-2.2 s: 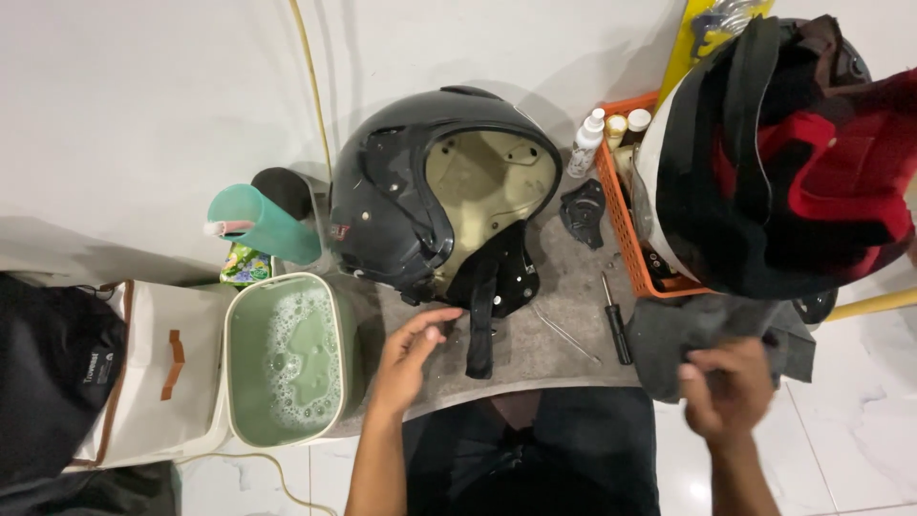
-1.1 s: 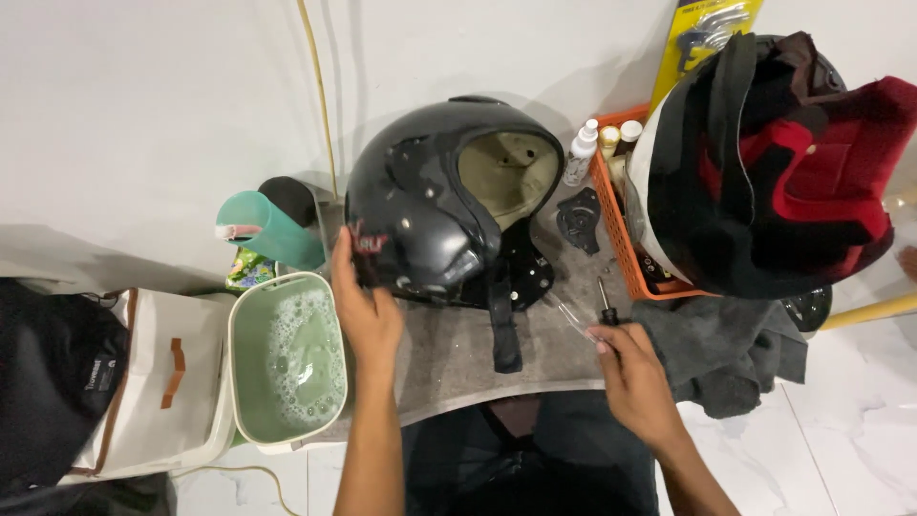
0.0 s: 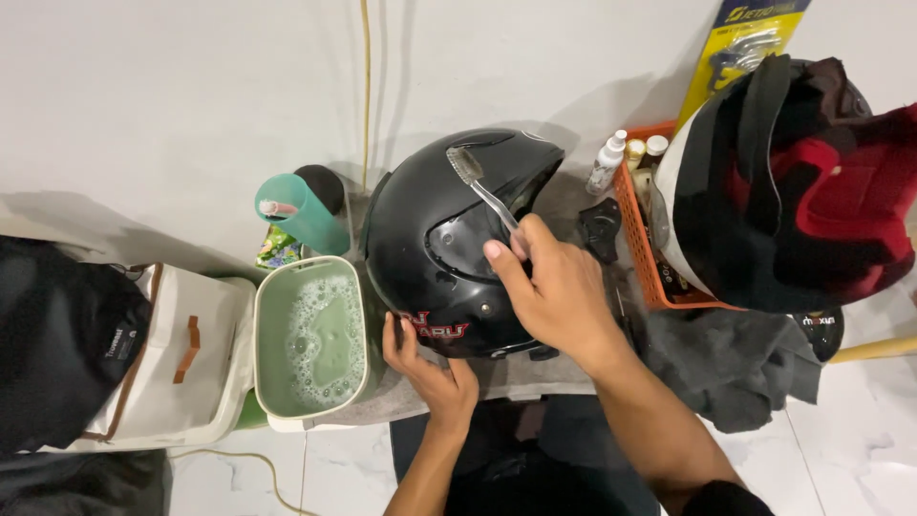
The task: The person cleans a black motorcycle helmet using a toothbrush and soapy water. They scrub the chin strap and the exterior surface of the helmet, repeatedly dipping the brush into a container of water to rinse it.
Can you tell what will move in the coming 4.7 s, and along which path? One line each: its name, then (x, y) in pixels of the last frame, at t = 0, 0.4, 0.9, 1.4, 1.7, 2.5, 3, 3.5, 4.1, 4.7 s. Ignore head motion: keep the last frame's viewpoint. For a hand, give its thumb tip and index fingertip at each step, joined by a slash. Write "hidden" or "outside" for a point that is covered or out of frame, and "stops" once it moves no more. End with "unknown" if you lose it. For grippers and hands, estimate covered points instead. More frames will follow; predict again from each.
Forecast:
black open-face motorcycle helmet: (461, 241) (453, 206) (450, 213) (453, 219) stops
clear toothbrush: (490, 198) (557, 243) (541, 288) (577, 308) (621, 339) (330, 346) hidden hidden hidden hidden
left hand: (443, 340)/(404, 322) (474, 347)/(370, 316) (483, 320)/(384, 297) (478, 330)/(400, 306) (465, 351)/(401, 315) (297, 402)/(258, 371) (276, 402)/(256, 368) (265, 398)/(255, 364) (234, 408)/(259, 362) (254, 436)/(230, 409)
right hand: (493, 248)/(527, 264) (515, 262)/(554, 281) (546, 303)/(543, 296) (590, 327)/(561, 317) (620, 357)/(605, 359) (335, 330)/(342, 331) (321, 329)/(329, 334) (323, 346)/(333, 348) (321, 350)/(334, 350) (333, 367)/(346, 363)

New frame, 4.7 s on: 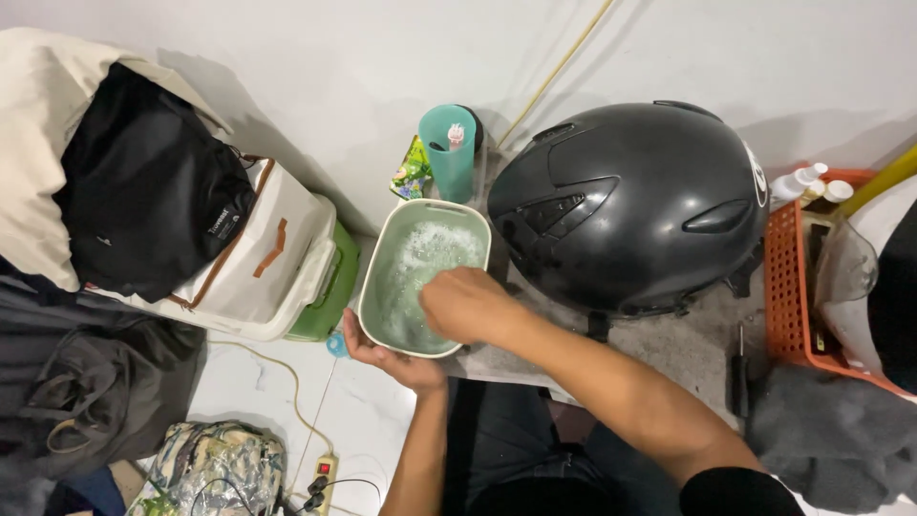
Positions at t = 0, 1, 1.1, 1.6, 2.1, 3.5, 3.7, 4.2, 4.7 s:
black open-face motorcycle helmet: (628, 209) (628, 209) (628, 209) (628, 209) (628, 209) (658, 185) (659, 180) stops
clear toothbrush: hidden (468, 304) (470, 293) (482, 301) (675, 343) (698, 288) (713, 275) (704, 262) (691, 269)
left hand: (368, 353)/(344, 320) (337, 388)/(329, 343) (341, 389)/(340, 344) (376, 363)/(350, 339) (698, 178)/(664, 101) (734, 98)/(705, 67) (738, 91)/(717, 52) (748, 80)/(713, 83) (751, 76)/(711, 80)
right hand: (440, 311)/(451, 312) (492, 328)/(485, 309) (499, 326)/(493, 305) (513, 320)/(502, 309) (692, 366)/(674, 359) (733, 304)/(734, 300) (741, 293)/(745, 294) (734, 282)/(735, 280) (723, 279)/(725, 275)

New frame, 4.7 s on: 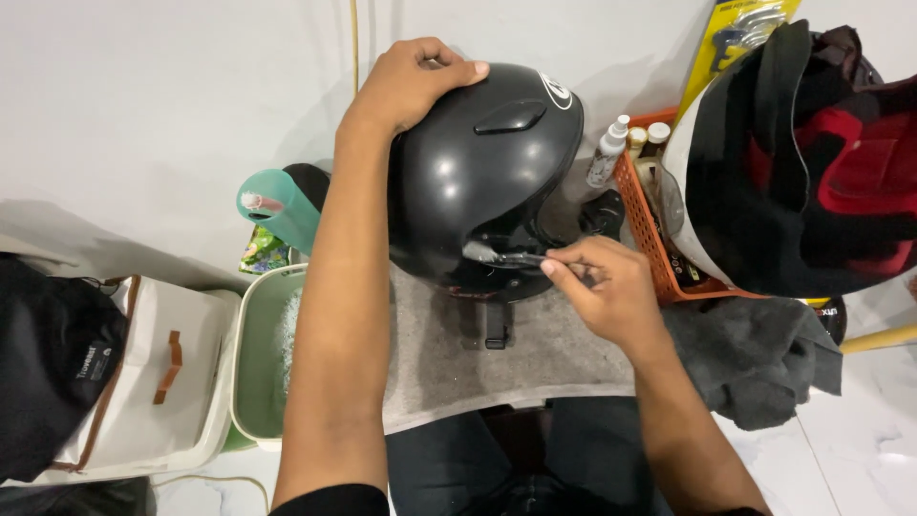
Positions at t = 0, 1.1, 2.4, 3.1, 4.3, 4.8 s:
clear toothbrush: (521, 259) (560, 237) (566, 270) (533, 261) (569, 239) (533, 266)
left hand: (487, 69)/(466, 81) (463, 69)/(450, 82) (463, 70)/(454, 81) (471, 76)/(459, 84) (474, 74)/(462, 83) (479, 79)/(464, 86)
right hand: (551, 260)/(553, 255) (576, 256)/(586, 257) (594, 277)/(602, 278) (560, 271)/(574, 279) (579, 260)/(585, 264) (562, 267)/(570, 273)

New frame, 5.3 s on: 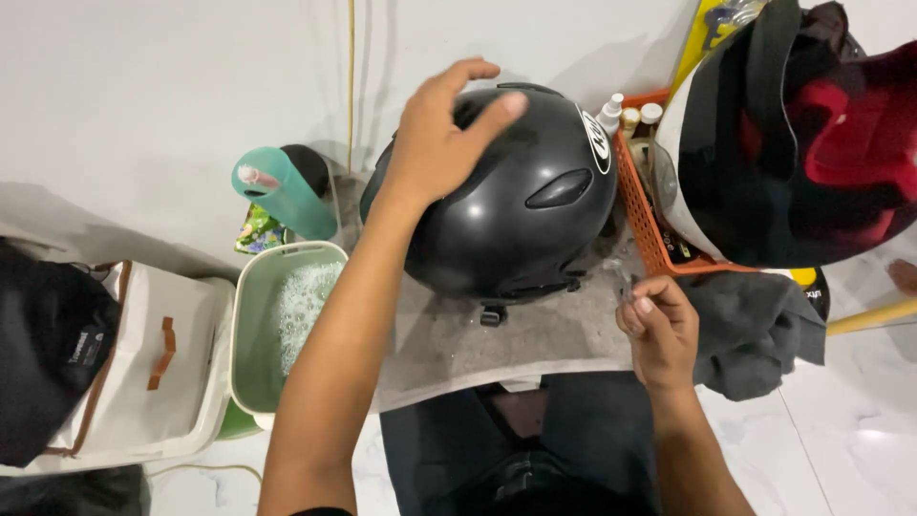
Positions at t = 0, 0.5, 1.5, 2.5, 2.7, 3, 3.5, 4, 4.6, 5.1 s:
black open-face motorcycle helmet: (494, 193) (495, 200) (495, 200) (495, 200) (495, 200) (495, 200) (485, 186) (481, 185) (484, 156) (483, 149)
clear toothbrush: (625, 287) (368, 344) hidden hidden (632, 285) (630, 247) (634, 254) (627, 225) (623, 190) (577, 144)
left hand: (515, 103)/(495, 77) (464, 452)/(462, 440) (451, 425)/(434, 392) (454, 432)/(455, 427) (478, 429)/(479, 423) (440, 307)/(392, 279) (438, 295)/(394, 261) (496, 281)/(394, 243) (435, 194)/(389, 142) (423, 153)/(401, 122)
right hand: (641, 300)/(634, 301) (408, 349)/(406, 336) (347, 294)/(346, 306) (497, 349)/(480, 346) (638, 329)/(607, 333) (610, 287)/(613, 303) (577, 265)/(616, 302) (574, 250)/(624, 287) (596, 220)/(636, 255) (612, 151)/(600, 156)

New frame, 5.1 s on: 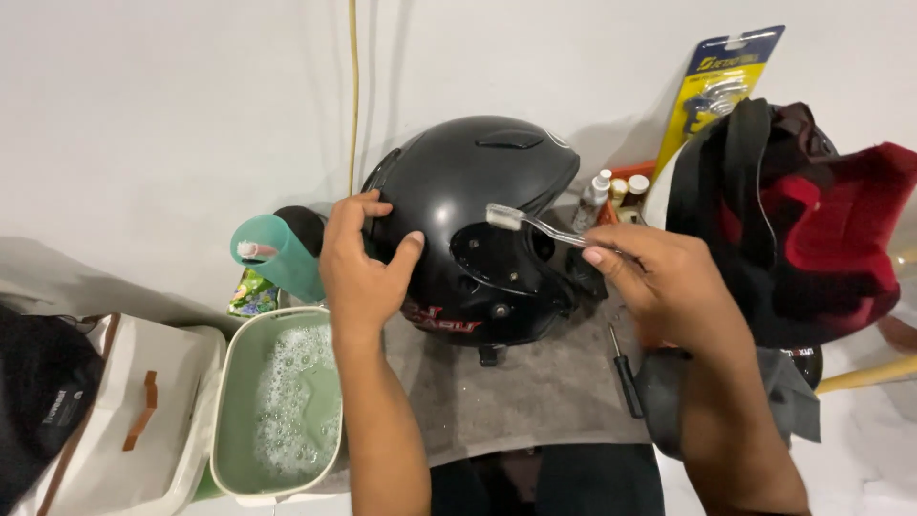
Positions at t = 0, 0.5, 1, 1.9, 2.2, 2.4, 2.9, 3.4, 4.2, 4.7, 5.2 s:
clear toothbrush: (559, 234) (546, 233) (566, 211) (546, 229) (545, 216) (544, 219) (541, 210) (544, 225) (553, 226) (543, 215) (554, 223)
left hand: (411, 235)/(390, 206) (413, 230)/(395, 180) stops
right hand: (592, 243)/(581, 245) (570, 240)/(575, 223) (611, 178)/(598, 184) (592, 183)/(576, 198) (599, 181)/(583, 194) (600, 179)/(583, 191) (596, 179)/(580, 197) (591, 180)/(574, 197) (600, 178)/(586, 194) stops

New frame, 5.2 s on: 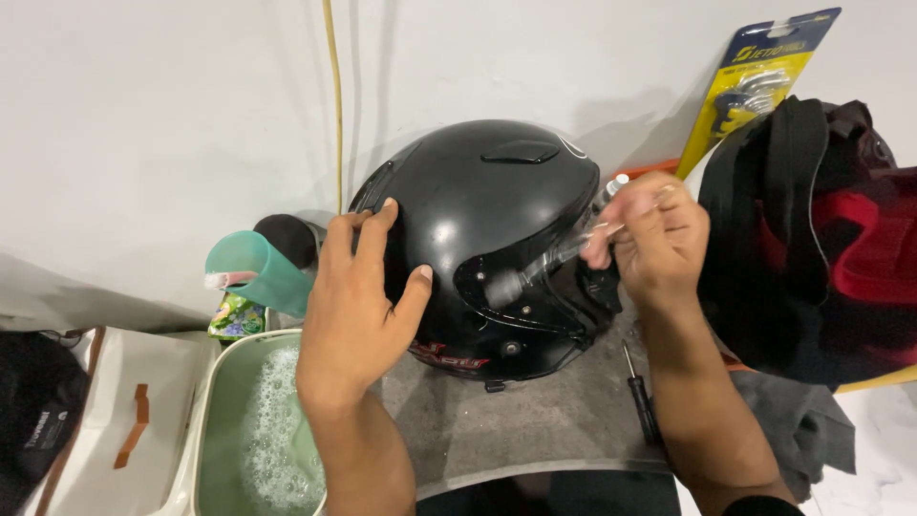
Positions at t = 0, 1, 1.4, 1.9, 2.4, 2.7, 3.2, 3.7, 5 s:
black open-face motorcycle helmet: (479, 248) (478, 249) (479, 248) (475, 248) (472, 250) (472, 250) (467, 249) (419, 274) (439, 276)
clear toothbrush: (570, 249) (566, 235) (585, 246) (590, 241) (587, 247) (598, 284) (470, 345) hidden (244, 414)
left hand: (420, 269)/(392, 206) (421, 269)/(392, 206) (421, 269)/(392, 208) (413, 270)/(388, 209) (406, 271)/(384, 210) (403, 272)/(382, 210) (415, 269)/(382, 207) (431, 247)/(389, 196) (439, 239)/(407, 192)
right hand: (631, 196)/(612, 212) (655, 191)/(633, 209) (654, 191)/(639, 208) (665, 185)/(642, 212) (669, 190)/(644, 213) (658, 195)/(638, 227) (585, 384)/(568, 368) (287, 418)/(299, 425) (289, 394)/(287, 404)

